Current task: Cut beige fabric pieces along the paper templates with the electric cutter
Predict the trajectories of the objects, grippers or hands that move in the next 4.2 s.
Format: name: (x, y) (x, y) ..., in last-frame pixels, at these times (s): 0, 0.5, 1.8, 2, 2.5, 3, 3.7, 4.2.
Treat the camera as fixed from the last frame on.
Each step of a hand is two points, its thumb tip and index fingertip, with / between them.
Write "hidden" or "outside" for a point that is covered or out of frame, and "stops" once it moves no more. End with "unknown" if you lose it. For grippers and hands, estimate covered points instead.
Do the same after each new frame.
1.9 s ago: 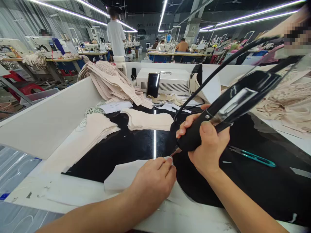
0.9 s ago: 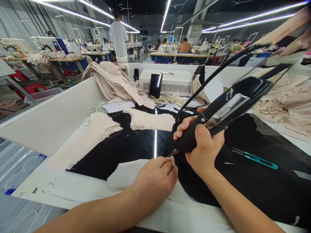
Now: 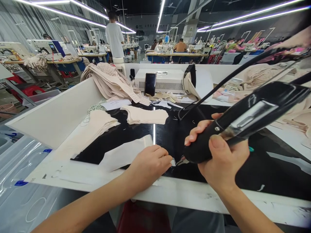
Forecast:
black electric cutter: (243, 122) (238, 123) (235, 123) (236, 123) (231, 119) (241, 122) (241, 125) (244, 123)
left hand: (171, 161)/(168, 164) (170, 160)/(166, 165) (174, 161)/(166, 165) (174, 161)/(166, 166) (173, 160)/(166, 166) (174, 162)/(168, 167) (165, 164)/(160, 169) (165, 168)/(163, 171)
right hand: (206, 132)/(214, 120) (202, 132)/(211, 119) (200, 132)/(209, 120) (201, 131)/(209, 120) (199, 127)/(207, 121) (206, 129)/(214, 118) (205, 132)/(214, 121) (206, 130)/(217, 120)

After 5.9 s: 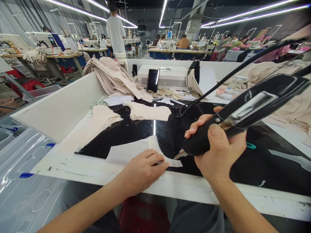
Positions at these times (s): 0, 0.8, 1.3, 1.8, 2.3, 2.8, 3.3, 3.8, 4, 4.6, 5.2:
black electric cutter: (241, 114) (238, 121) (250, 123) (242, 117) (223, 103) (211, 104) (209, 106) (209, 109) (210, 109) (218, 110) (215, 110)
beige fabric piece: (138, 150) (138, 150) (138, 150) (144, 147) (148, 158) (144, 161) (144, 162) (145, 163) (146, 163) (145, 165) (152, 156)
left hand: (166, 168)/(168, 166) (163, 168)/(168, 165) (164, 166)/(167, 165) (153, 158)/(159, 156) (145, 153)/(147, 158) (159, 154)/(168, 141) (161, 155)/(168, 146) (162, 156)/(168, 145) (162, 158)/(169, 146) (159, 152)/(159, 143) (146, 151)/(153, 152)
right hand: (203, 121)/(213, 113) (202, 131)/(208, 119) (209, 129)/(219, 118) (206, 124)/(214, 116) (199, 106)/(205, 108) (187, 107)/(193, 109) (184, 111)/(190, 111) (183, 116)/(189, 114) (185, 115)/(190, 113) (190, 118)/(195, 114) (187, 119)/(193, 111)

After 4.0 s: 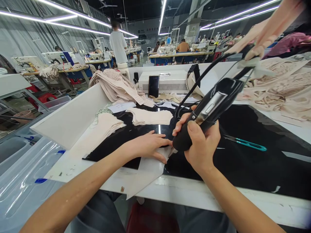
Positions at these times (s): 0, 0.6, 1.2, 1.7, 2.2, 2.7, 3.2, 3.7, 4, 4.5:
black electric cutter: (208, 113) (215, 113) (212, 114) (224, 120) (221, 123) (193, 100) (190, 102) (194, 105) (206, 104) (197, 106)
beige fabric piece: (151, 168) (150, 170) (156, 161) (154, 163) (155, 167) stops
left hand: (167, 163)/(173, 150) (163, 157)/(163, 148) (150, 155)/(157, 156) (158, 149)/(161, 148) (158, 152)/(159, 153) (159, 154)/(161, 154) (159, 152)/(161, 155) (159, 152)/(160, 153) (159, 153)/(161, 152) (160, 156)/(160, 157)
right hand: (183, 119)/(190, 116) (187, 122)/(194, 118) (184, 123)/(192, 115) (194, 130)/(205, 118) (196, 129)/(205, 118) (170, 108)/(182, 107) (168, 108)/(181, 107) (172, 111)/(184, 109) (180, 112)/(193, 107) (174, 112)/(183, 110)

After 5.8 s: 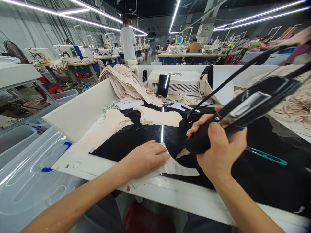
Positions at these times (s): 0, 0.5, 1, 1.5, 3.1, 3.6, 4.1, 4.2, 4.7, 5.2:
black electric cutter: (238, 114) (270, 130) (262, 124) (245, 119) (288, 101) stops
beige fabric piece: (160, 168) (156, 160) (155, 159) (155, 159) (157, 161) (164, 163) (160, 153) (160, 152) (162, 142) (161, 118)
left hand: (165, 161)/(167, 159) (173, 168)/(171, 170) (169, 169)/(172, 171) (168, 169)/(175, 169) (167, 143)/(161, 139) (158, 144)/(158, 150) (147, 135)/(157, 142) (147, 134)/(157, 140) (158, 125)/(155, 127) (150, 109)/(146, 112)
right hand: (203, 119)/(214, 116) (224, 136)/(235, 125) (218, 130)/(228, 121) (206, 127)/(217, 118) (191, 166)/(187, 171) unknown

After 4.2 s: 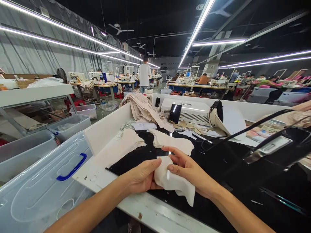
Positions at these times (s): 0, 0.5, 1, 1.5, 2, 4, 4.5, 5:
beige fabric piece: (174, 179) (175, 169) (172, 143) (171, 144) (168, 144) (172, 142) stops
beige fabric piece: hidden hidden hidden hidden hidden (157, 173) (158, 182) (165, 193)
left hand: (164, 158)/(170, 166) (173, 150)/(168, 151) (163, 132)/(159, 135) (160, 135)/(156, 134) (165, 135)/(167, 130) (166, 155)/(155, 161) (171, 163)/(158, 170) (189, 183)/(175, 185)
right hand: (164, 164)/(158, 150) (167, 160)/(163, 146) (183, 138)/(188, 142) (184, 142)/(185, 140) (175, 141)/(171, 134) unknown

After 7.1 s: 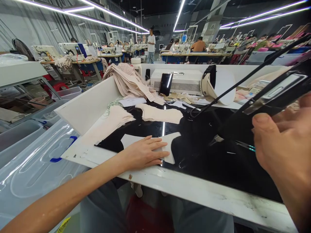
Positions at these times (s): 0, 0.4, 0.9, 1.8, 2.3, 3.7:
black electric cutter: (267, 100) (256, 102) (245, 122) (237, 120) (237, 120) (233, 115)
left hand: (161, 162)/(168, 155) (173, 168)/(169, 163) (174, 162)/(170, 162) (173, 159)/(171, 159) (172, 158)/(172, 161) (169, 163)/(172, 164)
right hand: (242, 113)/(284, 91) (217, 111)/(234, 108) (209, 132)/(218, 117) (200, 132)/(212, 118) (199, 130)/(211, 118) (200, 125)/(211, 117)

